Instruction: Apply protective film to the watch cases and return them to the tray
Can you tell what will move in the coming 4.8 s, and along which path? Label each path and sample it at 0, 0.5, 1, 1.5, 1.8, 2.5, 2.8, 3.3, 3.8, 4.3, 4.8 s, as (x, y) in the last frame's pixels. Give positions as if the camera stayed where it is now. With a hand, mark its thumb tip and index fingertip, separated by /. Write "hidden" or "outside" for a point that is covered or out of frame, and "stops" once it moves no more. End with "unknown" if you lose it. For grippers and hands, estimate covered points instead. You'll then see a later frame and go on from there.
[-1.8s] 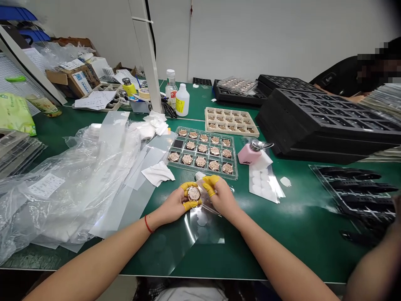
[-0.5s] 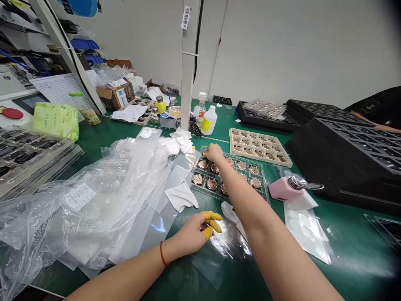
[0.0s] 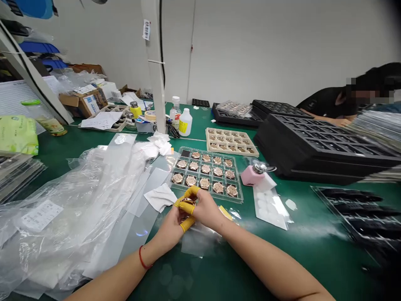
rose-gold watch case: (188, 202) (196, 218) (194, 216) (191, 223) (193, 217) (183, 205) (186, 209) (190, 214) (194, 221) (193, 219) (197, 221)
small white wiping cloth: (205, 199) (205, 197) (207, 217) (195, 218) (201, 208) (195, 204) stops
clear protective film sheet: (202, 239) (202, 239) (202, 239) (202, 239) (202, 239) (203, 229) (203, 230) (201, 245) stops
left hand: (196, 216)/(192, 198) (205, 231)/(201, 208) (203, 228)/(199, 208) (201, 231)/(202, 212) (199, 224)/(195, 204) (190, 214)/(184, 195) (192, 219)/(190, 198) (198, 225)/(194, 204) (201, 232)/(202, 210) (201, 232)/(201, 210) (206, 234)/(203, 213)
right hand: (183, 204)/(185, 201) (202, 209)/(205, 212) (204, 219)/(202, 219) (199, 221)/(195, 223) (202, 212)/(201, 213) (205, 214)/(198, 209) (209, 213)/(208, 217) (205, 212)/(207, 217) (198, 216)/(200, 221) (204, 214)/(202, 214) (223, 218)/(227, 217)

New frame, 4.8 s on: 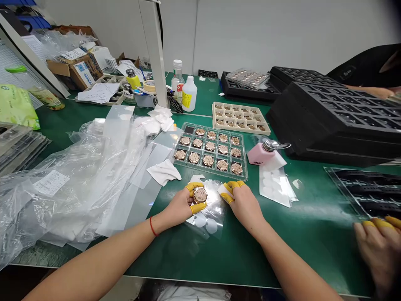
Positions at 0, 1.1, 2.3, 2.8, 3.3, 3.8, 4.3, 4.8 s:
rose-gold watch case: (200, 195) (198, 190) (189, 129) stops
rose-gold watch case: (200, 131) (200, 131) (196, 129) (197, 130) (185, 164) (195, 196) (191, 196) (194, 195)
white and yellow scraper pad: (224, 191) (207, 186) (229, 187) stops
small white wiping cloth: (197, 179) (197, 179) (197, 179) (197, 179) (197, 179) (196, 178) (193, 192) (204, 192)
left hand: (208, 206)/(206, 187) (207, 205)/(206, 187) (202, 196)/(195, 177) (205, 204)/(203, 184) (200, 197)/(192, 171) (203, 211)/(205, 188) (204, 208)/(203, 188) (203, 205)/(202, 185)
right hand: (226, 193)/(229, 192) (210, 188)/(204, 188) (194, 129)/(195, 129) (196, 130)/(197, 128) (185, 162)/(190, 165) (202, 180)/(200, 178) (197, 199)/(194, 200) (201, 196)/(196, 198)

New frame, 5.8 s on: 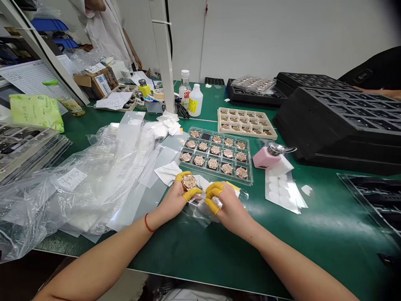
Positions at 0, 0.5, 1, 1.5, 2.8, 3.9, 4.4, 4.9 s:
rose-gold watch case: (189, 181) (200, 195) (200, 196) (203, 197) (204, 197) (206, 137) stops
rose-gold watch case: (217, 139) (217, 139) (217, 139) (217, 139) (217, 139) (216, 140) (194, 169) (197, 191)
white and yellow scraper pad: (236, 191) (236, 191) (236, 191) (229, 192) (217, 187) (224, 186) stops
small white wiping cloth: (214, 201) (200, 182) (200, 182) (200, 182) (200, 182) (200, 182) (200, 182) hidden
clear protective film sheet: (200, 206) (205, 218) stops
left hand: (199, 190)/(194, 175) (207, 207)/(207, 187) (207, 207)/(208, 188) (212, 209)/(210, 190) (212, 209)/(211, 190) (202, 199)/(203, 183) (201, 197)/(195, 172) (203, 210)/(202, 182)
right hand: (209, 199)/(207, 203) (205, 194)/(205, 198) (205, 193)/(206, 197) (231, 195)/(234, 196) (221, 188)/(217, 180) (213, 139)/(214, 135) (202, 167)/(203, 168) (205, 188)/(203, 185)

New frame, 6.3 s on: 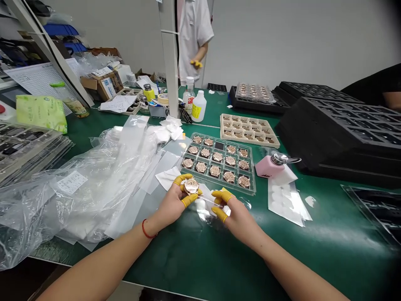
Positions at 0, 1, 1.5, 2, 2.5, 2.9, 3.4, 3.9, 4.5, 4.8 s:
rose-gold watch case: (191, 186) (194, 192) (203, 201) (202, 202) (206, 204) (206, 203) (203, 203) (206, 206) stops
white and yellow scraper pad: (226, 192) (226, 192) (226, 192) (226, 192) (227, 197) (225, 195) (211, 201) (212, 197) (214, 207) (217, 199)
small white wiping cloth: (224, 209) (225, 210) (202, 187) stops
clear protective film sheet: (204, 206) (203, 216) (215, 220) stops
left hand: (200, 194)/(193, 177) (202, 202)/(199, 185) (207, 213)/(208, 192) (207, 213)/(208, 192) (211, 215)/(211, 195) (211, 215)/(210, 196) (211, 214)/(211, 197) (214, 215)/(215, 199) stops
right hand: (215, 209)/(212, 197) (215, 205)/(216, 210) (208, 199)/(205, 204) (211, 199)/(209, 200) (231, 204)/(232, 197) (229, 199)/(227, 189) (218, 206)/(213, 204) (219, 202)/(208, 200) (219, 210)/(215, 212) (218, 201)/(213, 201)

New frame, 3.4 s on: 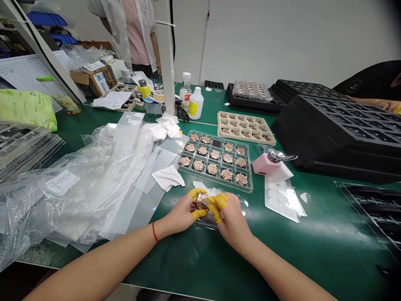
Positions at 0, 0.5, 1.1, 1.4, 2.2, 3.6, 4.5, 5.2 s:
rose-gold watch case: (201, 201) (203, 203) (202, 203) (203, 203) (204, 201) (217, 143) stops
rose-gold watch case: (229, 147) (229, 147) (229, 147) (229, 147) (229, 147) (198, 198) (197, 204) (194, 192)
white and yellow scraper pad: (209, 199) (210, 195) (212, 205) (215, 197) (224, 196) (229, 192) stops
small white wiping cloth: (199, 185) (199, 185) (199, 185) (199, 185) (199, 185) (199, 185) (200, 201) (208, 188)
left hand: (209, 212)/(209, 195) (212, 213)/(213, 197) (211, 215)/(213, 197) (211, 215)/(213, 197) (211, 213)/(212, 192) (209, 210)/(205, 186) (208, 214)/(208, 197) (204, 202)/(198, 184)
right hand: (216, 204)/(211, 202) (216, 200)/(206, 198) (217, 208)/(213, 210) (216, 199)/(211, 199) (218, 196)/(214, 185) (197, 193)/(202, 193) (202, 204)/(199, 207) (206, 207)/(203, 210)

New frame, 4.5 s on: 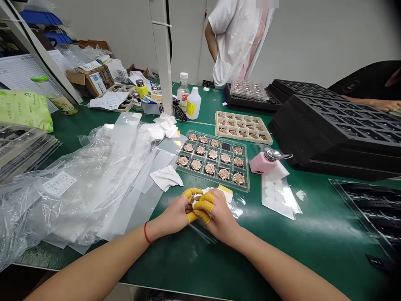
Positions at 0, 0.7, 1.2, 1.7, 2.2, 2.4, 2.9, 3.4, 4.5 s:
rose-gold watch case: (194, 203) (191, 192) (197, 199) (198, 202) (200, 202) (201, 200) (199, 204) (201, 203) (226, 145)
white and yellow scraper pad: (226, 194) (226, 194) (226, 194) (226, 194) (223, 194) (225, 193) (205, 201) (205, 203) (225, 195)
small white wiping cloth: (197, 200) (205, 187) stops
clear protective film sheet: (206, 232) (199, 214) (208, 221) stops
left hand: (205, 213)/(205, 196) (201, 201)/(196, 183) (205, 211)/(205, 191) (206, 213)/(207, 195) (209, 214)/(206, 194) (210, 213)/(207, 194) (209, 213)/(209, 196) (211, 214)/(211, 199) (208, 207)/(202, 188)
right hand: (199, 203)/(196, 206) (203, 206)/(200, 209) (204, 197)/(206, 203) (203, 200)/(203, 202) (220, 197)/(221, 192) (226, 198)/(230, 197) (208, 206)/(206, 206) (210, 207)/(203, 207) (234, 143)/(232, 141)

